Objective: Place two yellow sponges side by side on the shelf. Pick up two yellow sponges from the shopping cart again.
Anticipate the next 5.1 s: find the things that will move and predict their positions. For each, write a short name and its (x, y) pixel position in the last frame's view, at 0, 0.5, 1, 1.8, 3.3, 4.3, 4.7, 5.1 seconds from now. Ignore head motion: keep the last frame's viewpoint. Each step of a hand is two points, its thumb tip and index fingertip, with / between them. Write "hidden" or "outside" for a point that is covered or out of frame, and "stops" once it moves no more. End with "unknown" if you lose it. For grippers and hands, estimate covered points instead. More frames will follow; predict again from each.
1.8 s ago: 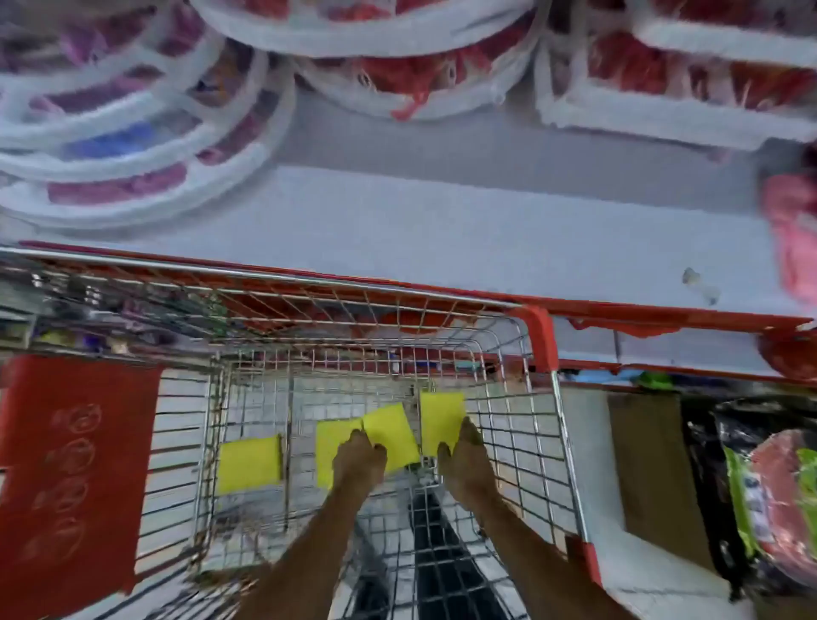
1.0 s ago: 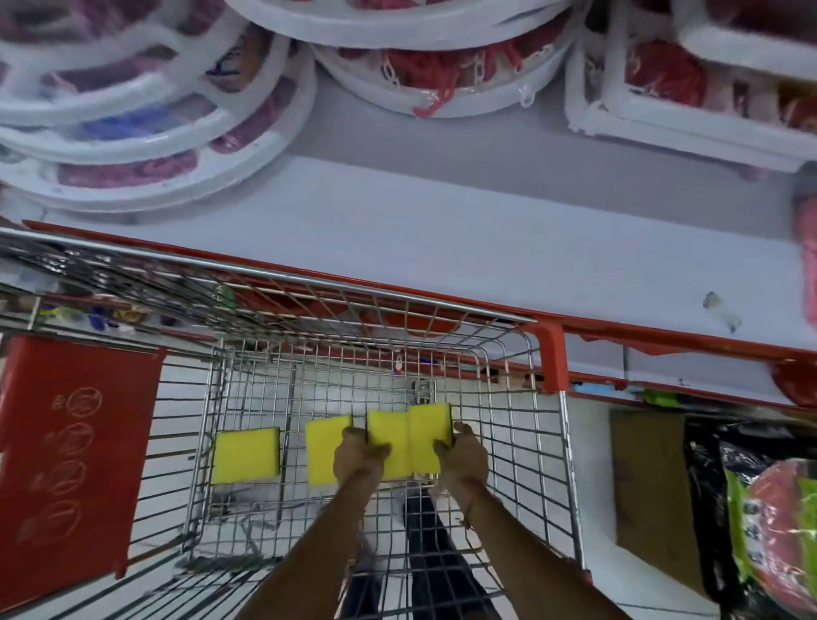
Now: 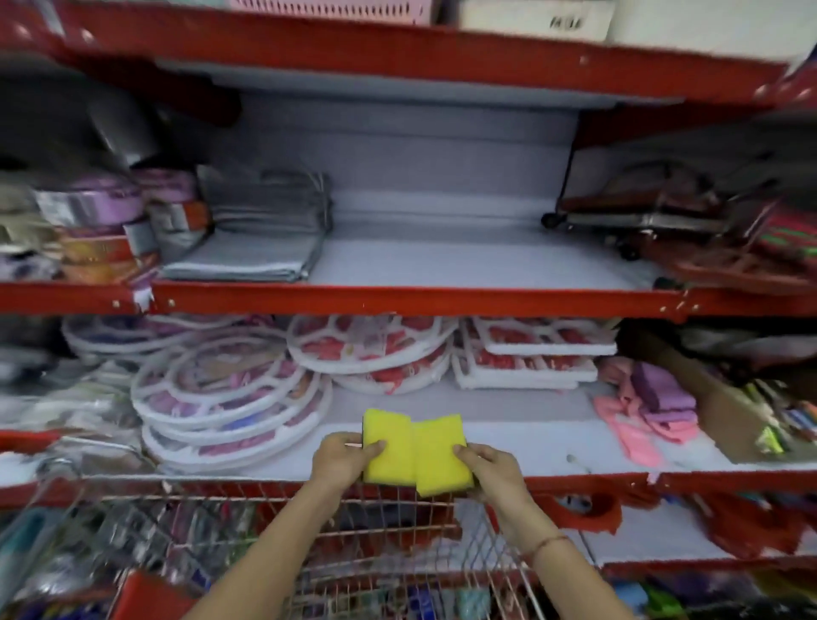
yellow sponge: (389, 447) (397, 279) (404, 268) stops
yellow sponge: (442, 454) (460, 270) (447, 263) (450, 277) stops
yellow sponge: outside outside outside outside outside outside (312, 595) (356, 463)
yellow sponge: outside outside outside outside outside outside (384, 577) (424, 466)
left hand: (387, 441)/(369, 442) (389, 271)/(381, 282) (403, 254)/(376, 261) (390, 245)/(383, 245) outside outside (323, 582)/(299, 606) (369, 442)/(346, 459)
right hand: (455, 451)/(461, 449) (475, 265)/(471, 273) (455, 254)/(462, 258) (468, 250)/(469, 242) (379, 618)/outside outside (384, 588)/(397, 577) (426, 471)/(437, 471)

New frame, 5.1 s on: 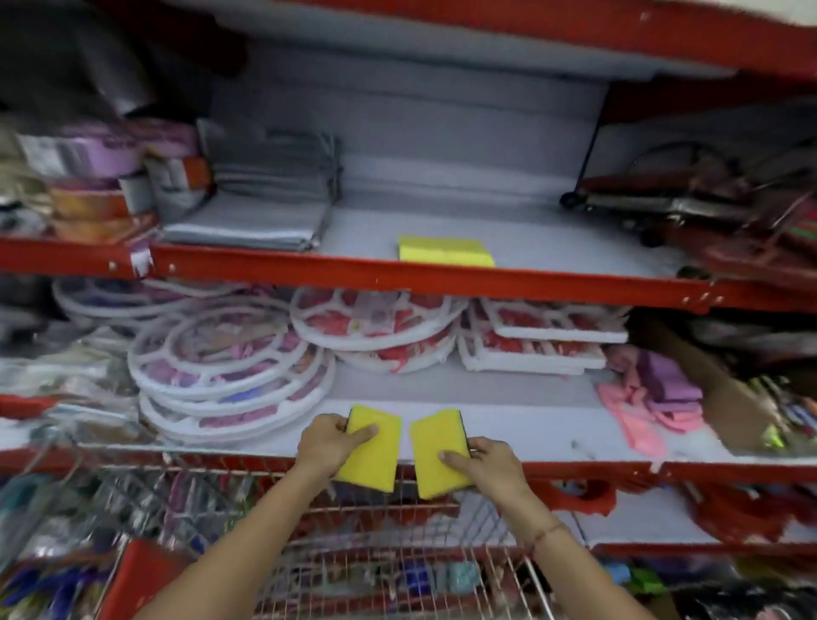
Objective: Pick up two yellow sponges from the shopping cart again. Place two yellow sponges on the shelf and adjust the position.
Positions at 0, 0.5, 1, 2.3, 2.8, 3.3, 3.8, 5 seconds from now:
yellow sponge: (370, 447) (462, 253) (543, 193) hidden (601, 176) (601, 176) (601, 176) (574, 236)
yellow sponge: (440, 453) (547, 260) (589, 196) (643, 151) stops
left hand: (380, 424)/(355, 441) (440, 250)/(422, 261) (498, 217)/(487, 214) (440, 244)/(427, 231) (438, 244)/(430, 236) (438, 245)/(429, 235) (441, 249)/(432, 236) (464, 249)/(457, 237)
right hand: (438, 456)/(448, 456) (520, 283)/(531, 273) (557, 229)/(570, 227) (501, 244)/(491, 235) (476, 242)/(461, 235) (462, 244)/(457, 234) (455, 248)/(454, 244) (524, 246)/(530, 237)

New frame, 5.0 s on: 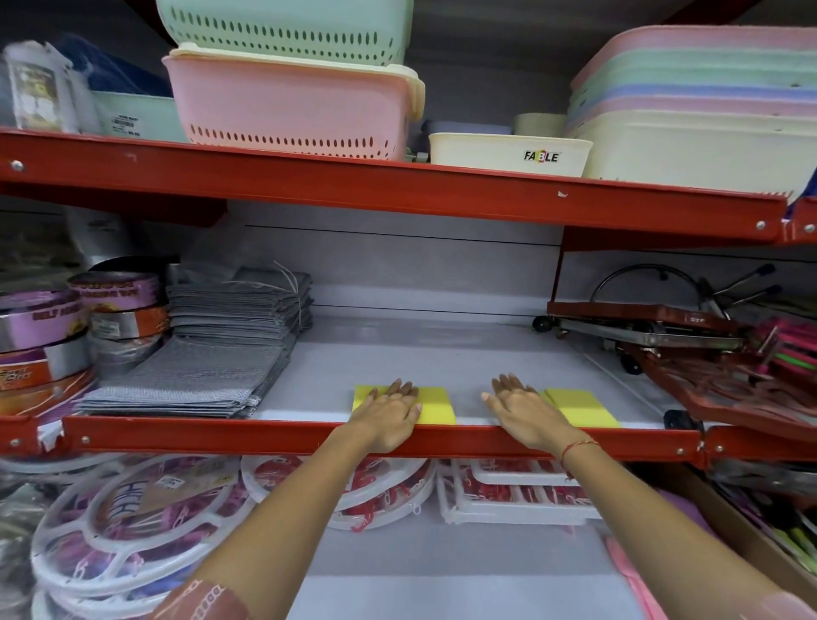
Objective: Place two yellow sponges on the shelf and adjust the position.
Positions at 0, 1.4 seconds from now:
yellow sponge: (526, 408) (479, 408)
yellow sponge: (582, 408) (600, 413)
right hand: (487, 395)/(496, 379) (559, 392)/(556, 397)

